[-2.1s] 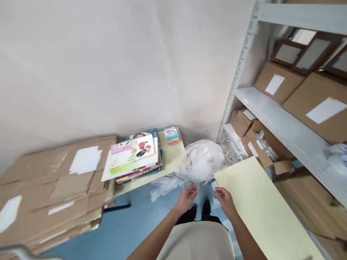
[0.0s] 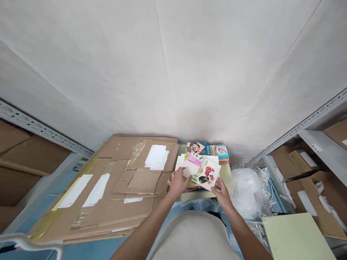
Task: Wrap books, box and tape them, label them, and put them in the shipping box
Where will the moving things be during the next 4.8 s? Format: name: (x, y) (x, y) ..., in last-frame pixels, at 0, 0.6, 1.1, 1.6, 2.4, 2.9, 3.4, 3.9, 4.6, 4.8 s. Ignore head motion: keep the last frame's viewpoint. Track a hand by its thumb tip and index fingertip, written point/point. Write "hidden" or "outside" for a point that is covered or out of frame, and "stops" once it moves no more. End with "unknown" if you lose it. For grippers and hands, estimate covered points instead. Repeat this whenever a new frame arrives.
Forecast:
white and pink 'Beautiful' book: (201, 171) (201, 173) (200, 168) (200, 167) (251, 189) outside outside outside outside outside
left hand: (189, 175)/(186, 169) (200, 190)/(197, 184) (196, 183)/(191, 174) unknown
right hand: (210, 186)/(214, 177) (218, 180)/(219, 172) (210, 193)/(206, 186) (208, 180)/(209, 170) (261, 201)/(257, 196) outside outside outside outside outside

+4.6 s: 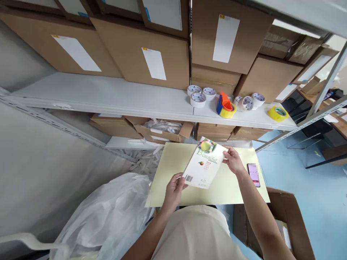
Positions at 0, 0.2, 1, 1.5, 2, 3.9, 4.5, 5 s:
white and pink 'Beautiful' book: (204, 163) (209, 163) (212, 165) (214, 169) (213, 164) (174, 163) (174, 162) (174, 158)
left hand: (186, 178)/(186, 175) (191, 179)/(191, 177) (195, 186)/(198, 181) (201, 181)/(203, 180) (204, 163)/(202, 162) (162, 171)/(165, 166) (161, 170)/(164, 165) (176, 148)/(181, 146)
right hand: (223, 151)/(223, 148) (227, 147)/(225, 144) (228, 146)/(226, 143) (223, 146)/(223, 144) (218, 147)/(217, 147) (183, 165)/(182, 161) (184, 165)/(185, 160) (218, 143)/(222, 137)

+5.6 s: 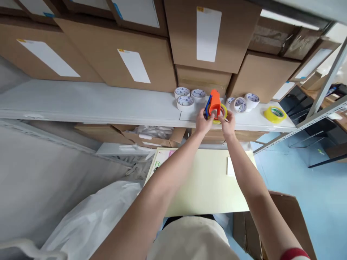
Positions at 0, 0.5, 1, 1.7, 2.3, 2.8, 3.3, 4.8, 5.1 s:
orange and blue tape dispenser: (215, 108) (220, 166) (220, 176) (220, 179) stops
white foam wrap sheet: hidden hidden hidden hidden hidden (90, 242) outside outside hidden
left hand: (215, 113)/(209, 107) (217, 176)/(212, 166) (216, 187)/(212, 177) (208, 199)/(203, 186) outside/(89, 258) outside outside/(59, 248) outside unknown
right hand: (219, 114)/(225, 110) (223, 178)/(228, 169) (222, 186)/(226, 178) (224, 184)/(230, 176) (132, 228)/(126, 225) (95, 242)/(95, 240) outside/(85, 252) (160, 211)/(158, 207) (124, 232)/(121, 227)

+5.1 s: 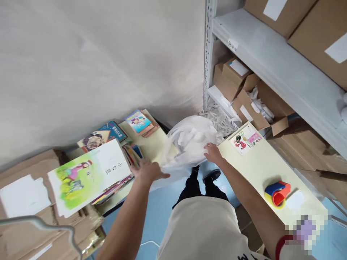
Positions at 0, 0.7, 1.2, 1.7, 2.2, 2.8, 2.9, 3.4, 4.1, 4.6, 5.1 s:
white foam wrap sheet: hidden (185, 143) (181, 145) (189, 159) hidden hidden hidden hidden hidden hidden hidden
white foam wrap sheet: hidden hidden hidden hidden hidden (181, 135) (183, 132) (198, 128) (190, 150) (207, 140) (240, 163)
right hand: (205, 153)/(203, 149) (188, 143)/(184, 142) (190, 146)/(191, 135) (210, 144)/(201, 151) (200, 145)/(196, 144) (184, 134)/(185, 129) (187, 127)/(190, 124) (219, 126)/(224, 127) (190, 146)/(194, 148) (232, 146)/(231, 146) (268, 185)/(269, 188)

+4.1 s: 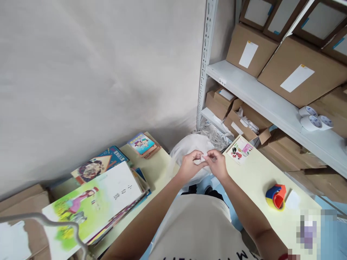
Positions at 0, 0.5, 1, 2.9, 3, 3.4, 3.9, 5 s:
white and pink 'Beautiful' book: (240, 151) (240, 151) (240, 151) (243, 146) (242, 145) (250, 154) (253, 185) (256, 189)
white foam wrap sheet: (202, 159) (214, 150) (242, 168) (244, 168) (244, 168) (244, 168) (244, 168) (251, 171)
left hand: (206, 161)/(202, 159) (197, 146)/(195, 149) (221, 151)/(216, 151) unknown
right hand: (203, 156)/(205, 157) (235, 151)/(234, 152) (268, 184)/(269, 187) (246, 154)/(245, 153) (247, 153)/(246, 151) (254, 165)/(252, 163) (259, 196)/(257, 194) (263, 199)/(262, 195)

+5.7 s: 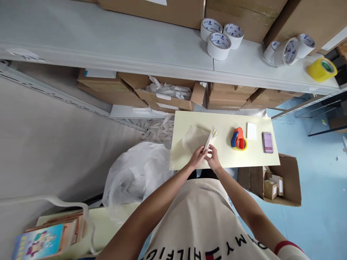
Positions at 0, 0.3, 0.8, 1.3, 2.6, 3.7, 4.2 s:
white and pink 'Beautiful' book: (209, 141) (203, 146) (206, 147) (210, 147) (193, 147) (185, 126) (185, 126)
white foam wrap sheet: (196, 140) (199, 145) (205, 148) (209, 147) (193, 148) (186, 127) (186, 127)
left hand: (208, 150)/(209, 147) (195, 151)/(198, 150) (197, 153)/(197, 146) (203, 154)/(203, 151) unknown
right hand: (202, 155)/(207, 146) (202, 157)/(204, 149) (208, 160)/(211, 153) (216, 155)/(216, 151) (199, 163)/(203, 154) (200, 155)/(202, 146) (211, 167)/(209, 167)

